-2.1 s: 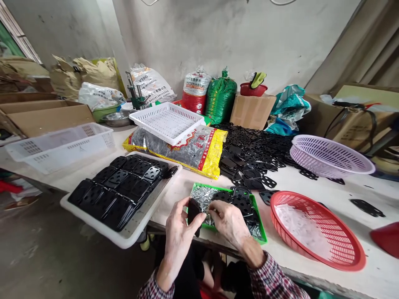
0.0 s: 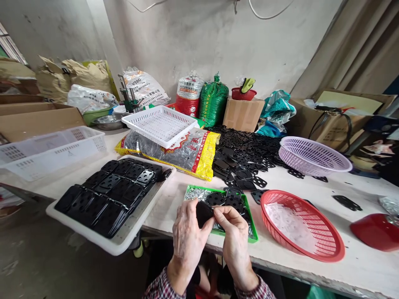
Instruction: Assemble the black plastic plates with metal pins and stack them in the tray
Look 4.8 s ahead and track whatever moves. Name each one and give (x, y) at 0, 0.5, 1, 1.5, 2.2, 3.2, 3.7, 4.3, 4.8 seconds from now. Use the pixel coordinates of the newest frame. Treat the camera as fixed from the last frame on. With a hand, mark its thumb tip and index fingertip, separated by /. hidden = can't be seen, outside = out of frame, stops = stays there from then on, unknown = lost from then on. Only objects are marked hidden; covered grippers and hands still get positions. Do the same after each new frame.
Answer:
black hinged plate pair: (204, 213) (199, 213) (204, 216) (206, 210) (201, 212) (159, 167) (168, 171) stops
left hand: (207, 214)/(199, 200) (201, 215)/(194, 200) (196, 206)/(195, 205) (197, 203)/(203, 197) (197, 203)/(207, 200) (162, 160)/(159, 156) (173, 173)/(170, 166) (172, 170)/(171, 165) (173, 171)/(175, 168)
right hand: (216, 211)/(216, 213) (206, 211)/(206, 211) (209, 206)/(207, 206) (212, 204)/(205, 199) (206, 203)/(197, 192) (216, 205)/(209, 197) (220, 208)/(211, 201) (219, 212)/(211, 204) (247, 204)/(238, 200)

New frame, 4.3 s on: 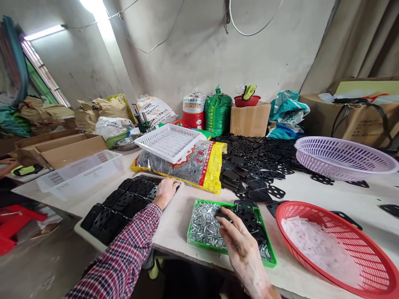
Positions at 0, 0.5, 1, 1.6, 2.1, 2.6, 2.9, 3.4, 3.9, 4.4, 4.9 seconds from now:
solid black plate: hidden hidden hidden (255, 193) (253, 188) (192, 209) (191, 218) (186, 218) (191, 220) (210, 230) (214, 238)
perforated black plate: hidden hidden hidden hidden hidden hidden hidden (221, 230) (221, 219) (219, 213) (214, 229)
left hand: (180, 185)/(178, 179) (179, 185)/(181, 182) (225, 215)/(226, 205) (217, 207)/(219, 209) (218, 221)/(222, 213) (190, 205)/(195, 209) (184, 212)/(190, 217) (180, 213)/(185, 215) (186, 218)/(189, 218) (206, 224)/(209, 221) (206, 222)/(212, 228)
right hand: (225, 229)/(215, 220) (253, 220)/(244, 215) (247, 220)/(237, 219) (260, 193)/(259, 193) (252, 188)/(254, 185) (220, 210)/(218, 217) (204, 228)/(206, 231) (222, 217)/(221, 222) (225, 219)/(220, 220) (226, 210)/(226, 211) (230, 227)/(222, 231)

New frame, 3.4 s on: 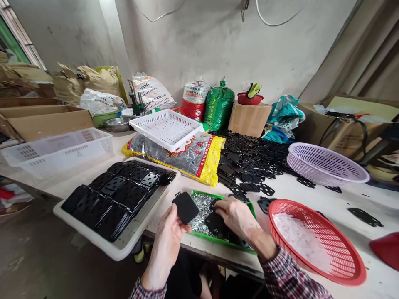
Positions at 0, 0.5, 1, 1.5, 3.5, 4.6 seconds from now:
solid black plate: (186, 208) (190, 209) (209, 221) (214, 228) (201, 221) (214, 229)
perforated black plate: (216, 221) (219, 211) (220, 204) (214, 220) (200, 216) (213, 224)
left hand: (180, 202)/(184, 205) (186, 207)/(187, 207) (206, 215)/(207, 212) (207, 212)/(210, 218) (197, 213)/(191, 202) (212, 221)/(207, 209)
right hand: (218, 208)/(217, 213) (222, 211)/(217, 212) (228, 203)/(226, 203) (230, 219)/(222, 222) (215, 211)/(210, 218) unknown

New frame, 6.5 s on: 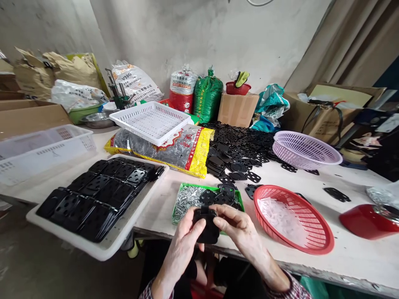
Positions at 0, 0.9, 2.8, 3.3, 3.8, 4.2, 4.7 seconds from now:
solid black plate: (207, 228) (200, 225) (193, 224) (196, 226) (198, 223) (203, 222) (188, 217)
perforated black plate: (206, 223) (199, 221) (193, 220) (195, 222) (198, 219) (198, 218) (189, 217)
left hand: (206, 217)/(207, 209) (197, 211)/(197, 205) (191, 211)/(190, 203) (193, 213)/(193, 204) unknown
right hand: (214, 217)/(207, 211) (204, 211)/(202, 209) (202, 205)/(198, 200) (204, 202)/(202, 203) (205, 206)/(207, 209) (202, 207)/(198, 195) (200, 205)/(194, 200)

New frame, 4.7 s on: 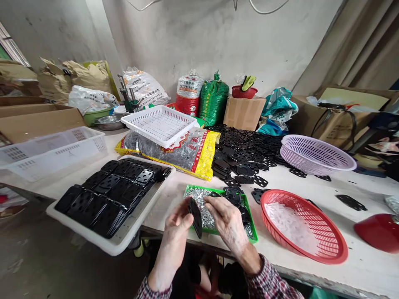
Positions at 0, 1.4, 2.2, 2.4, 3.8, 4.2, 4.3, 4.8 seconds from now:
solid black plate: (195, 218) (209, 222) (199, 227) (182, 227) (163, 176) (164, 176) (163, 176) (164, 172)
perforated black plate: (196, 218) (210, 222) (200, 227) (183, 227) (164, 175) (165, 175) (164, 175) (165, 171)
left hand: (192, 213)/(192, 197) (217, 214)/(211, 203) (207, 218)/(206, 207) (181, 212)/(187, 206) (163, 184)/(168, 174) (161, 184)/(168, 175) (161, 183)/(166, 175) (196, 217)/(200, 208)
right hand: (207, 206)/(201, 201) (218, 206)/(217, 207) (210, 213)/(197, 215) (190, 209)/(178, 212) unknown

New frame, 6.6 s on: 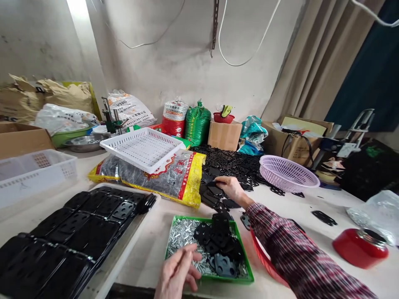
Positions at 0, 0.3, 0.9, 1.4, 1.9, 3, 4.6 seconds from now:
solid black plate: (215, 189) (210, 263) (199, 251) (199, 253) hidden (198, 239) hidden
left hand: (191, 247)/(196, 244) (205, 257)/(205, 248) (194, 245)/(194, 247) (184, 240)/(198, 243) unknown
right hand: (217, 184)/(213, 185) (220, 255)/(208, 257) unknown

